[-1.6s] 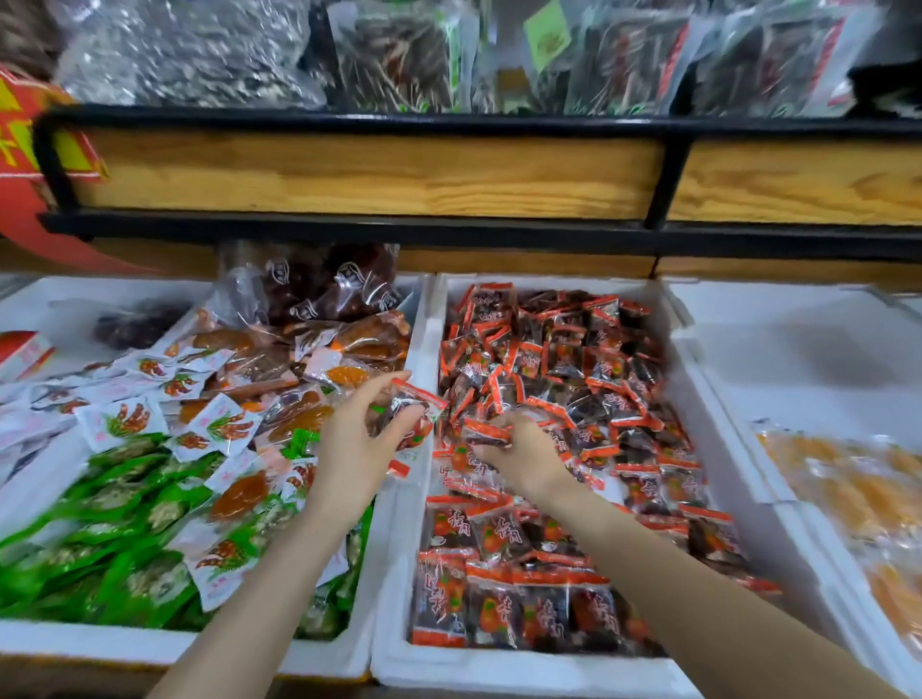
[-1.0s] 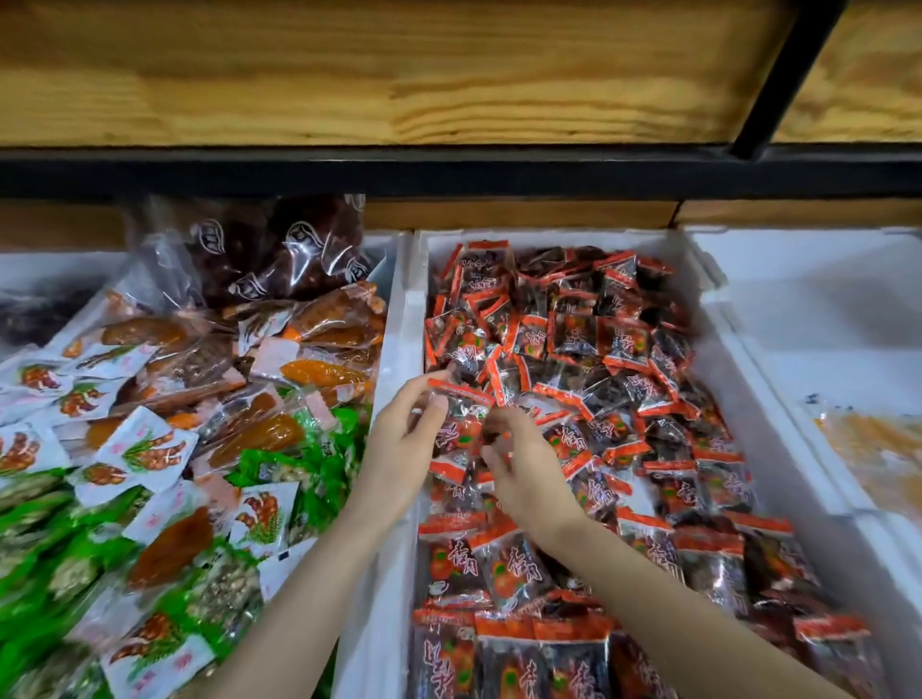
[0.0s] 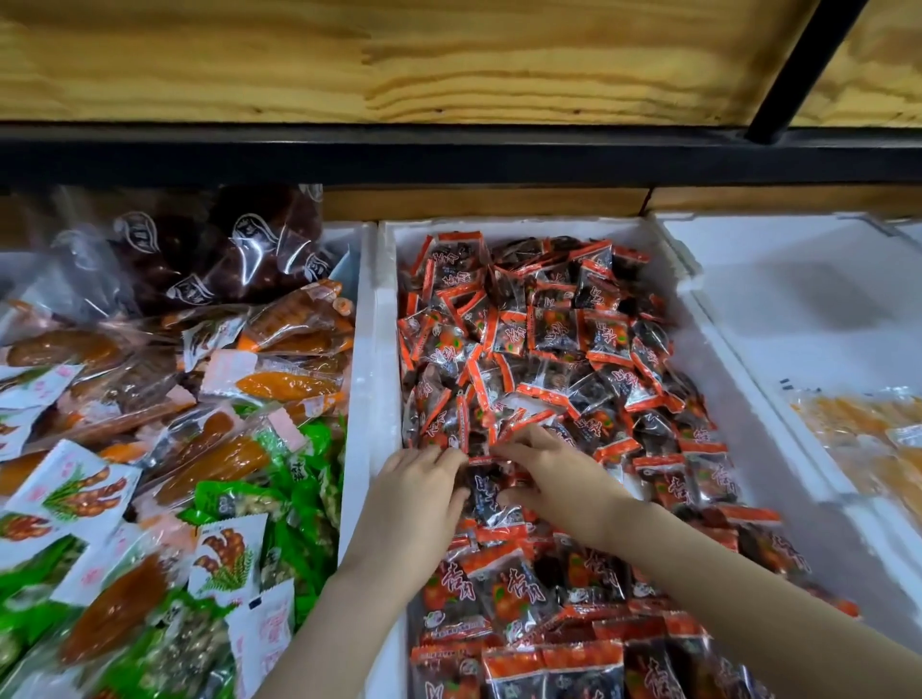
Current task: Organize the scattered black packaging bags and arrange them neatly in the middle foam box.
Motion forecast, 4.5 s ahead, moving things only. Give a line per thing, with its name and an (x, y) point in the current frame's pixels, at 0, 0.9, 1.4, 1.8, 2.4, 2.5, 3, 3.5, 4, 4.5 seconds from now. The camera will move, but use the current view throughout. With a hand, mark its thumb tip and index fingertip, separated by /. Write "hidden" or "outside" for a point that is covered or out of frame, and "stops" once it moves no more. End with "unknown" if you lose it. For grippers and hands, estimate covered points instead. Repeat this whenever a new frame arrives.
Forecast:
small stack of black and orange snack packets: hidden (414, 414) (361, 399) (371, 398) (340, 399) (341, 399) (376, 419) (380, 423) (401, 430) (433, 440)
black snack packet with orange edges: hidden hidden hidden hidden (431, 407) (432, 382) hidden hidden hidden hidden
black snack packet with orange edges: hidden hidden hidden hidden hidden hidden (475, 378) (489, 384) (511, 365) (544, 423)
left hand: (476, 469)/(477, 438) (428, 421)/(426, 399) (382, 398)/(361, 376) (414, 398)/(391, 385) (377, 387)/(349, 379) (380, 389)/(350, 380) (426, 421)/(398, 395) (421, 415)/(394, 396) (440, 427)/(411, 402) (484, 431)/(460, 407)
right hand: (497, 488)/(487, 432) (444, 364)/(446, 346) (455, 386)/(465, 372) (421, 400)/(417, 400) (450, 415)/(445, 393) (461, 390)/(451, 363) (421, 451)/(406, 403) (466, 404)/(492, 364) (555, 364)/(538, 372) (579, 415)/(565, 407)

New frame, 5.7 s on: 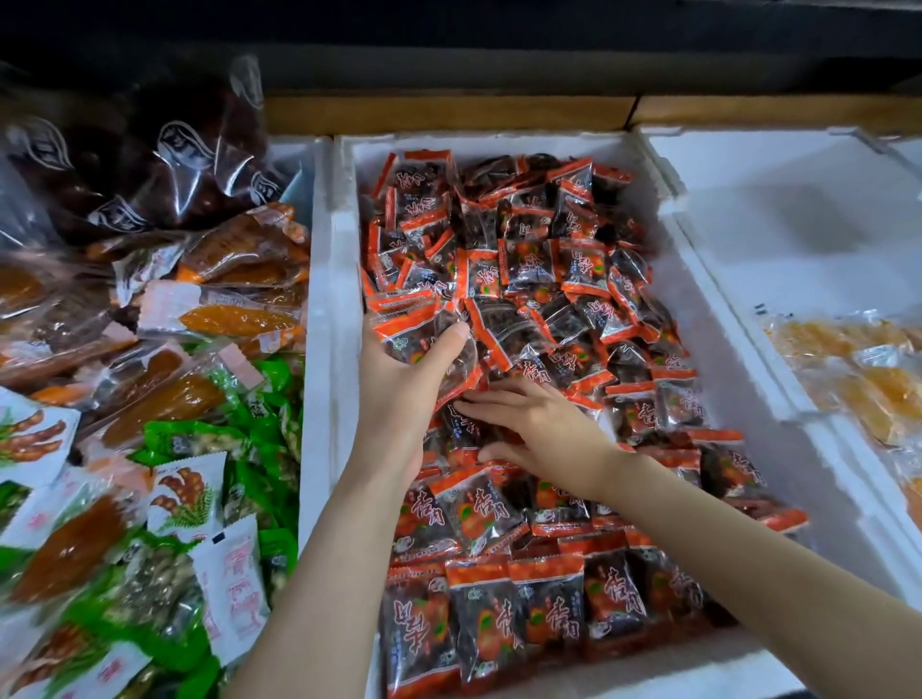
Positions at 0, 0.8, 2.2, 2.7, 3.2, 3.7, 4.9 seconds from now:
small stack of black and orange snack packets: (425, 343) (436, 350) (450, 362) (452, 362) (453, 362) (453, 363) (459, 371)
black snack packet with orange edges: (464, 425) (492, 425) (513, 438) stops
left hand: (467, 323)/(421, 304) (478, 332)/(434, 304) (504, 336)/(438, 304) (501, 342)/(436, 306) (503, 346)/(449, 313) (508, 344)/(439, 312) (518, 358)/(458, 325)
right hand: (472, 458)/(456, 408) (488, 429)/(488, 379) (555, 414)/(576, 363) (534, 420)/(547, 367) (538, 377)/(544, 322) (515, 308)/(512, 289) (600, 440)/(593, 397)

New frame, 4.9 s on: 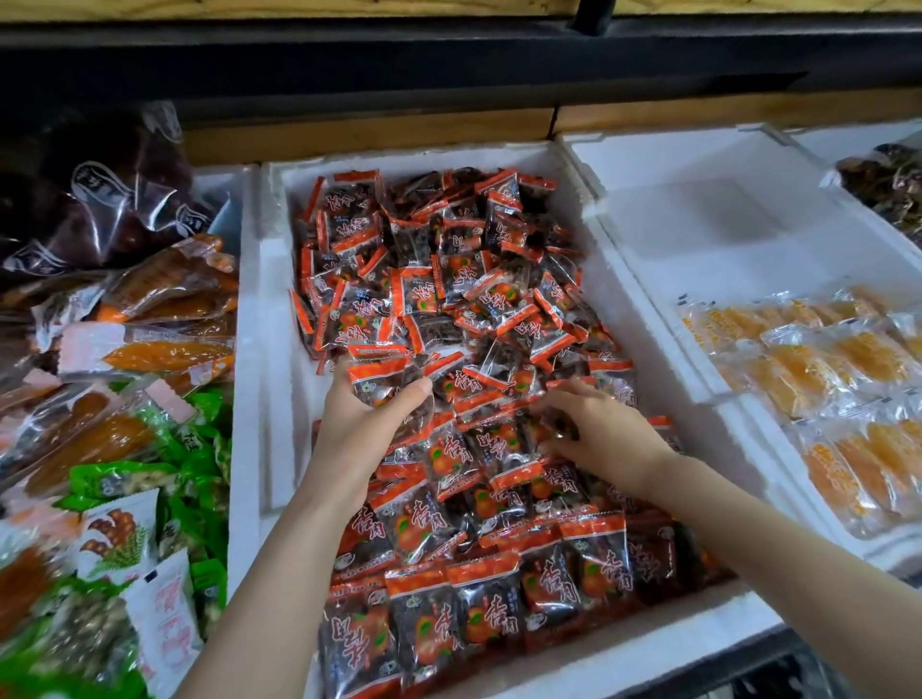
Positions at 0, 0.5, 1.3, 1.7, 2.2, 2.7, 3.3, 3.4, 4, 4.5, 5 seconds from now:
small stack of black and orange snack packets: (388, 386) (529, 415) (530, 398) (530, 392) (523, 377) (544, 383) (562, 382) (553, 400) (539, 422) stops
bunch of black and orange snack packets: hidden hidden hidden hidden hidden hidden hidden hidden (451, 377) (451, 372) (415, 344)
black snack packet with orange edges: hidden hidden hidden hidden hidden hidden hidden hidden (489, 308) (470, 313) (475, 324)
left hand: (441, 369)/(389, 341) (602, 412)/(525, 392) (552, 365)/(540, 370) (522, 363)/(521, 370) (515, 362)/(509, 369) (537, 376)/(526, 374) (540, 451)/(528, 393) (524, 459)/(520, 394) (480, 388)/(447, 349) (457, 380)/(428, 350) (431, 335)/(411, 326)
right hand: (537, 438)/(529, 397) (536, 492)/(544, 391) (624, 394)/(614, 381) (532, 458)/(527, 373) (581, 417)/(568, 377) (548, 421)/(543, 335) (551, 374)/(548, 353) (541, 388)/(532, 369) (487, 391)/(478, 345) (482, 352)/(463, 320) (467, 326)/(472, 309)

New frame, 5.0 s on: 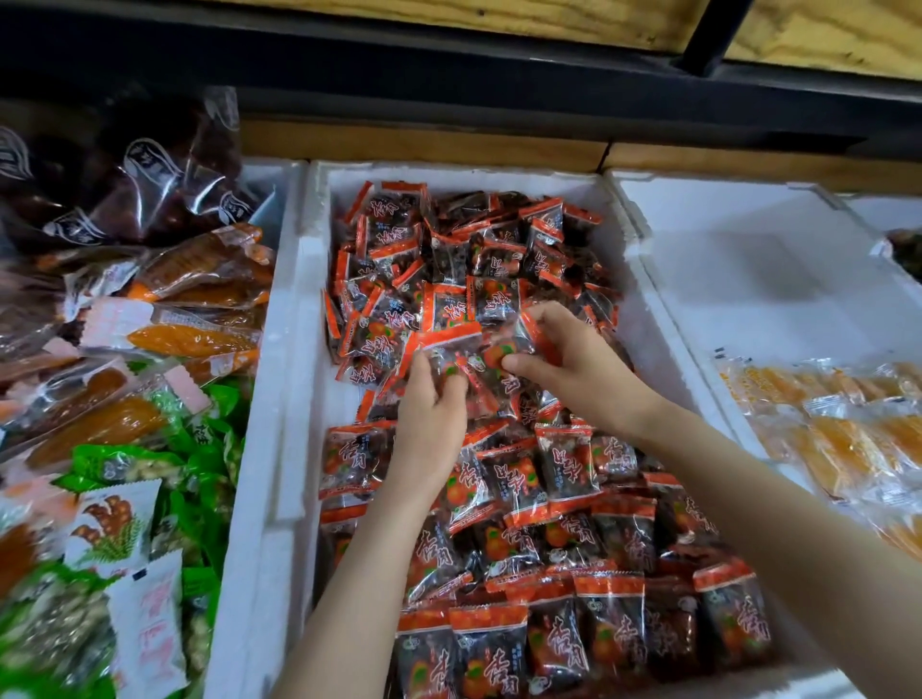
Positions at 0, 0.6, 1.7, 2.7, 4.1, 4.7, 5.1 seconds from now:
bunch of black and orange snack packets: (444, 363) (402, 359) (437, 374) (424, 368) (421, 351) (440, 386) (326, 375)
black snack packet with orange edges: (511, 353) (427, 339) hidden hidden hidden hidden hidden
black snack packet with orange edges: hidden hidden hidden (490, 349) (500, 343) (490, 379) (362, 338)
left hand: (463, 357)/(441, 344) (449, 358)/(406, 335) (490, 357)/(455, 348) (461, 337)/(438, 343) (477, 336)/(392, 327) (517, 373)/(439, 346) (396, 349)/(356, 314)
right hand: (502, 353)/(509, 336) (490, 405)/(483, 348) (468, 370)/(467, 334) (482, 329)/(483, 309) (518, 331)/(510, 339) (512, 380)/(537, 394) (508, 503)/(475, 439)

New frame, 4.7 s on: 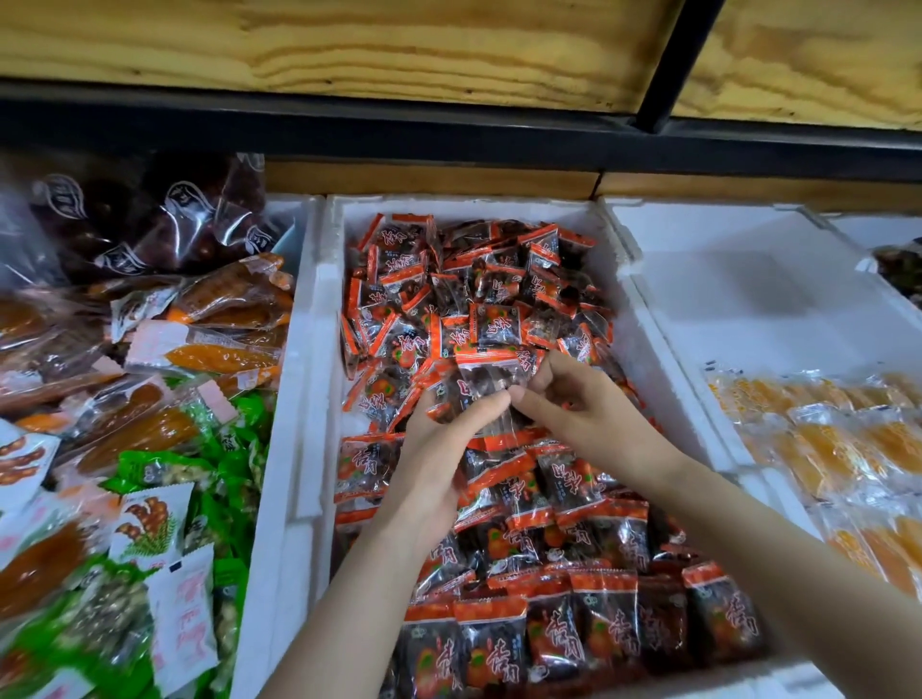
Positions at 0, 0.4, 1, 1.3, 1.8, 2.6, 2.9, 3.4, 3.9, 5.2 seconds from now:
bunch of black and orange snack packets: (444, 396) (344, 385) (343, 407) (359, 410) (369, 416) (394, 430) (386, 445) (372, 608) outside outside
black snack packet with orange edges: (488, 389) (375, 353) (370, 372) (388, 375) (398, 380) (429, 395) (437, 438) (477, 566) outside hidden
left hand: (511, 383)/(443, 361) (404, 362)/(369, 332) (389, 369)/(356, 345) (397, 371)/(360, 349) (398, 372)/(355, 354) (436, 390)/(385, 361) (461, 441)/(416, 396) (408, 599)/(385, 525) outside/(141, 615) outside/(357, 690)
right hand: (507, 389)/(531, 403) (508, 506)/(478, 447) (451, 513)/(420, 445) (432, 509)/(425, 439) (464, 602)/(440, 595) (513, 573)/(462, 517) (501, 529)/(494, 455) (489, 549)/(498, 506) (364, 671)/(357, 695) outside

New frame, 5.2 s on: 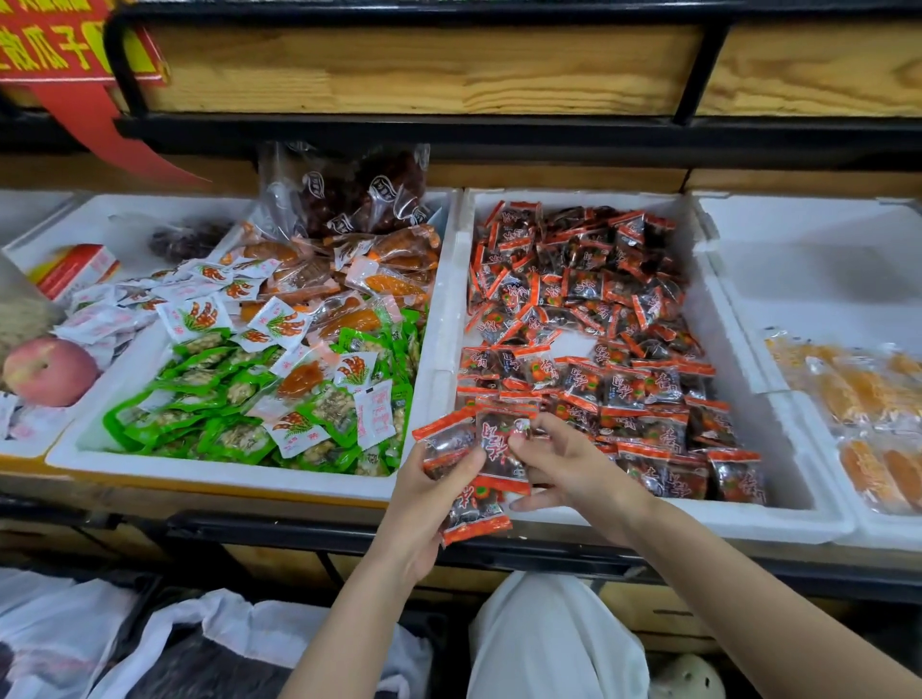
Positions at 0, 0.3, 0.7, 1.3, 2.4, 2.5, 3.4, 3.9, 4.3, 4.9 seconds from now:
bunch of black and orange snack packets: (458, 473) (460, 466) (450, 469) (452, 463) (478, 459) (468, 456) (547, 497) (531, 458) (515, 458) (566, 473)
black snack packet with orange edges: (504, 444) (541, 392) (529, 447) hidden hidden hidden hidden hidden hidden hidden
black snack packet with orange edges: hidden hidden hidden (476, 477) (560, 452) (564, 461) hidden hidden hidden hidden
black snack packet with orange edges: hidden hidden hidden hidden hidden hidden (595, 452) (653, 432) (610, 456) hidden
left hand: (489, 451)/(477, 430) (486, 444)/(468, 422) (476, 445)/(455, 423) (455, 422)/(457, 412) (498, 453)/(474, 423) (490, 450)/(463, 424) (564, 484)/(555, 444) (534, 437)/(521, 419) (528, 452)/(502, 427) (571, 448)/(569, 431)
right hand: (501, 450)/(498, 439) (551, 411)/(558, 397) (526, 425)/(525, 416) (474, 477)/(482, 456) (564, 439)/(561, 425) (565, 446)/(559, 434) (602, 442)/(596, 437) (660, 412)/(664, 403) (622, 437)/(609, 430) (590, 453)/(581, 440)

